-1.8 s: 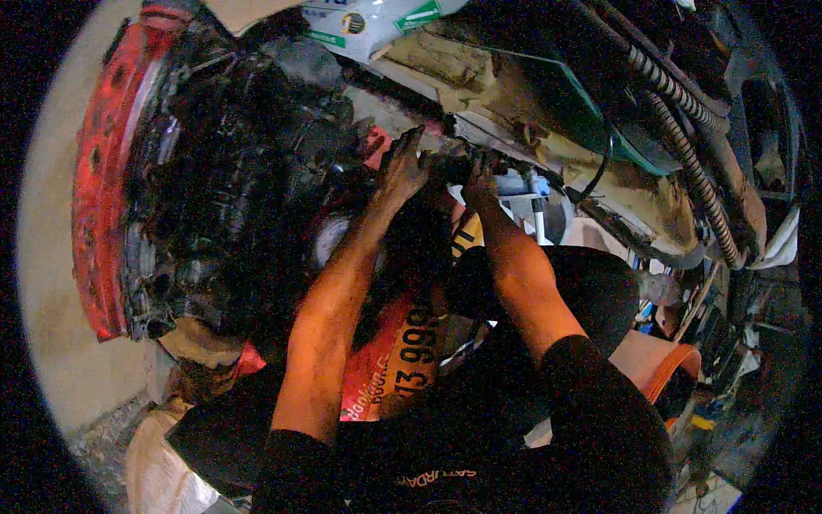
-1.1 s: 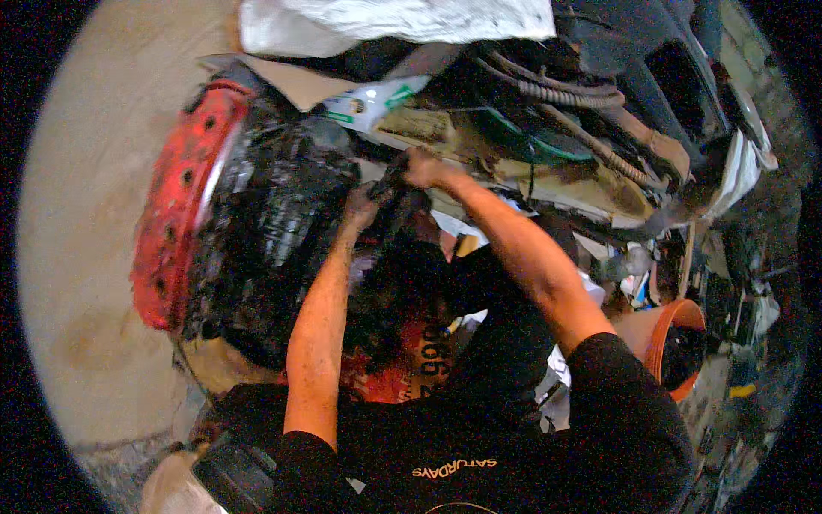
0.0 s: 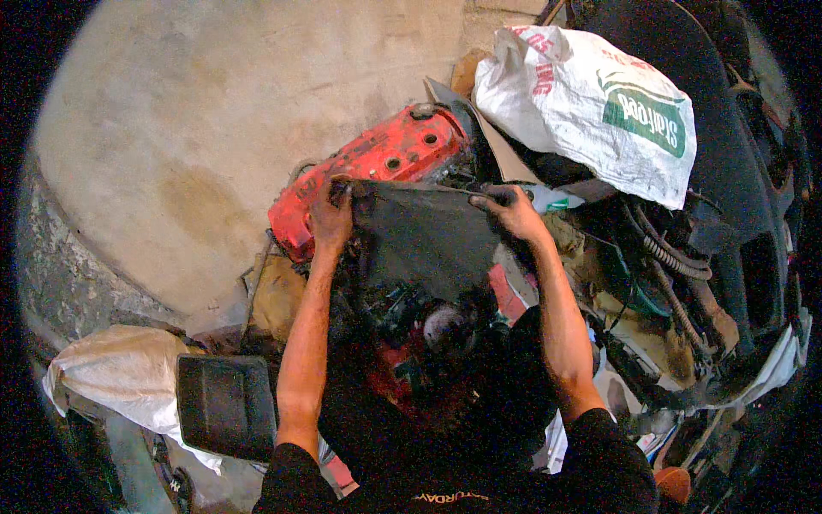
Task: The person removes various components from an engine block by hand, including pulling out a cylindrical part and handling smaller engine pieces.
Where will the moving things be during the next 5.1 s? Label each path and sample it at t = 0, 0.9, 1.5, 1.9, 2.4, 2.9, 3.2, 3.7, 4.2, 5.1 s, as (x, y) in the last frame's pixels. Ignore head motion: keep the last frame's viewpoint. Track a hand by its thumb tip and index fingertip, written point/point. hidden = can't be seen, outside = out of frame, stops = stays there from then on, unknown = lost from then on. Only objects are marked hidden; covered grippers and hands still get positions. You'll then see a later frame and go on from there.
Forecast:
dark gray greasy rag: (421, 234) (415, 239) (406, 220) (417, 227) (414, 224) (418, 242) (420, 228) (442, 238) (446, 230) (385, 268)
left hand: (349, 186)/(345, 175) (407, 221)/(400, 208) (342, 214)/(341, 200) (426, 249)/(402, 206) (409, 239)/(402, 223) (399, 225)/(407, 229) (408, 220)/(403, 220) (422, 254)/(421, 219) (428, 233)/(417, 215) (374, 260)/(370, 253)
right hand: (479, 204)/(491, 198) (443, 226)/(445, 185) (427, 232)/(435, 218) (427, 235)/(421, 203) (410, 232)/(420, 217) (423, 257)/(421, 242) (425, 238)/(437, 205) (429, 237)/(423, 240) (448, 219)/(442, 215) (374, 280)/(375, 254)

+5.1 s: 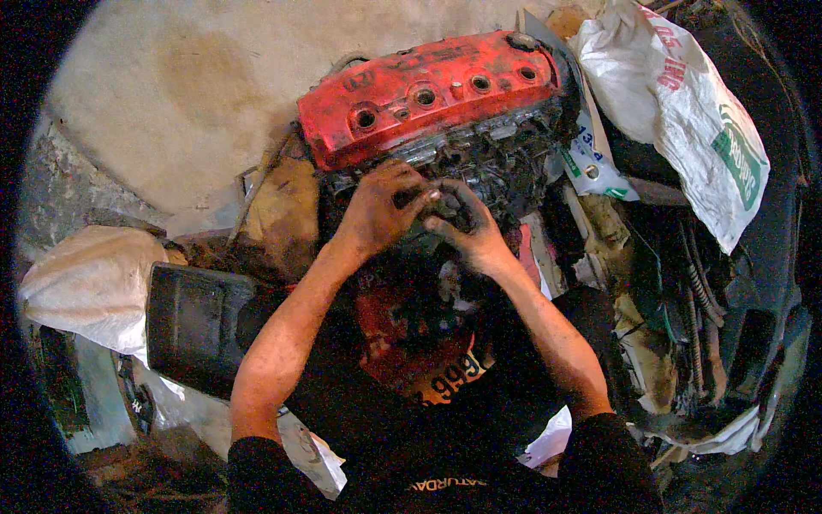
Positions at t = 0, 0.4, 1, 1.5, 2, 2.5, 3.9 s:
dark gray greasy rag: (443, 212) (431, 220) (461, 195) (441, 188) (418, 208) (422, 200) (398, 185)
left hand: (431, 198)/(428, 187) (423, 178)/(417, 174) (439, 175)/(435, 165) (386, 140)/(376, 108) (395, 144)/(402, 103) (377, 136)/(391, 111) (334, 127)/(336, 101)
right hand: (427, 224)/(432, 189) (470, 184)/(463, 180) (481, 172)/(463, 164) (441, 203)/(442, 164) (429, 217)/(414, 172) (429, 213)/(421, 168) (379, 195)/(403, 157)

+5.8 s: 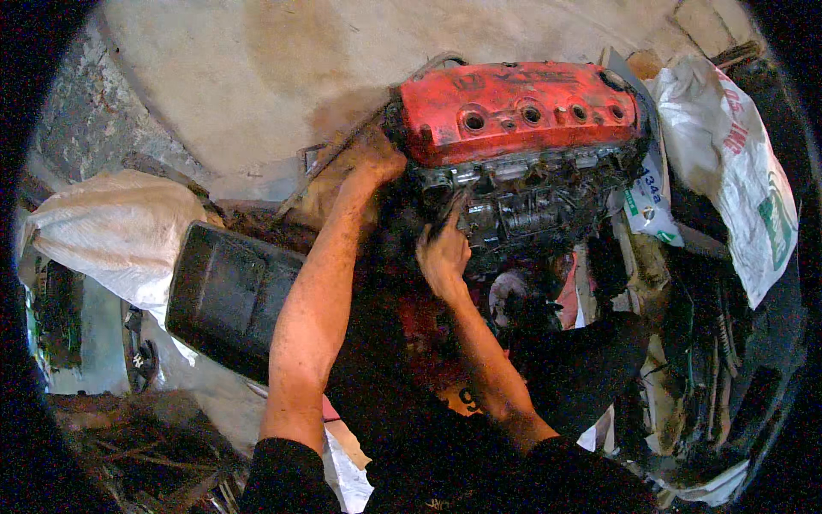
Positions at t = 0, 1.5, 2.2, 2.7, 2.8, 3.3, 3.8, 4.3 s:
dark gray greasy rag: (443, 218) (420, 207) (450, 214) (454, 208) (454, 212) (450, 209) (469, 194) (451, 207)
left hand: (395, 154)/(386, 143) (398, 169)/(394, 167) (391, 168)/(388, 168) (401, 190)/(398, 192) (396, 198)/(392, 199) stops
right hand: (427, 228)/(466, 194) (435, 206)/(431, 192) (475, 222)/(452, 183) (474, 222)/(461, 191) (458, 233)/(457, 189) (441, 226)/(460, 184) (440, 203)/(480, 170) (446, 223)/(462, 186)

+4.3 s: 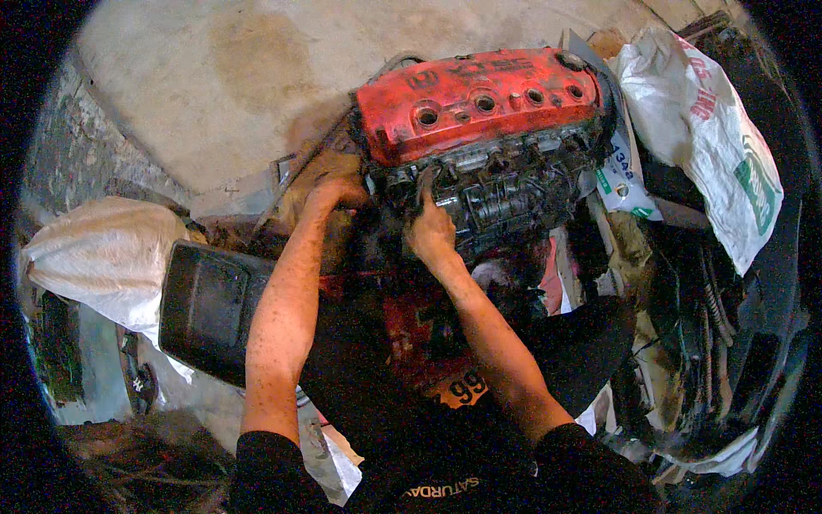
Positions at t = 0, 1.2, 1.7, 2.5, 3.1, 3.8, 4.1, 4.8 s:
dark gray greasy rag: (416, 206) (400, 216) (404, 228) (440, 215) (429, 204) (506, 181) (492, 177) (509, 191)
left hand: (359, 198)/(359, 202) (359, 201)/(361, 201) (363, 199)/(364, 199) (426, 151)/(437, 140) (432, 112)/(427, 91) (443, 115)/(434, 89) stops
right hand: (412, 221)/(425, 184) (387, 232)/(422, 192) (400, 241)/(424, 210) (450, 166)/(482, 146) (427, 215)/(456, 176) (506, 188)/(517, 151) (485, 185)/(496, 153) (511, 167)/(498, 162)

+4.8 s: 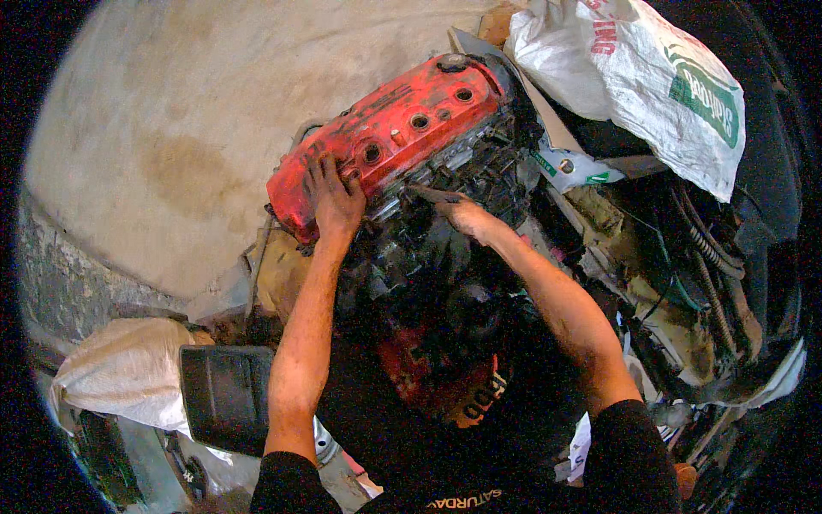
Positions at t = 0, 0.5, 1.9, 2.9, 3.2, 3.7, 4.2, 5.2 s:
dark gray greasy rag: (439, 218) (386, 227) (445, 205) (454, 142) (411, 200) (359, 233) (351, 241) (442, 168)
left hand: (352, 177)/(330, 153) (341, 174)/(327, 152) (411, 214)/(413, 188) (364, 163)/(356, 147) (340, 161)/(335, 146) (326, 164)/(331, 148) (297, 187)/(273, 186) (335, 188)/(296, 165)
right hand: (432, 196)/(421, 194) (391, 202)/(392, 190) (489, 172)/(514, 157) (450, 145)/(455, 128) (429, 168)/(421, 144) (367, 209)/(354, 184) (354, 226)/(348, 203) (435, 171)/(439, 151)

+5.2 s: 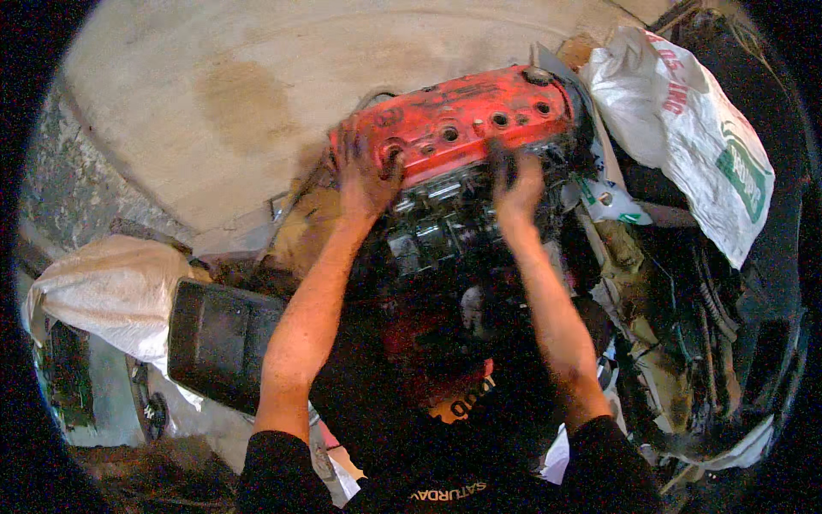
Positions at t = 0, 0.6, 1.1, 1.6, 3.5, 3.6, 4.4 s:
dark gray greasy rag: (501, 167) (445, 210) (440, 214) (439, 209) (524, 193) (538, 180) (542, 147)
left hand: (398, 156)/(364, 122) (421, 158)/(394, 116) (423, 179)/(407, 130) (420, 180)/(401, 130) (470, 160)/(457, 115) stops
right hand: (494, 167)/(502, 150) (446, 216)/(445, 195) (440, 218)/(439, 203) (439, 211)/(440, 187) (538, 176)/(548, 168) (538, 174)/(551, 163) (526, 156)/(539, 149)

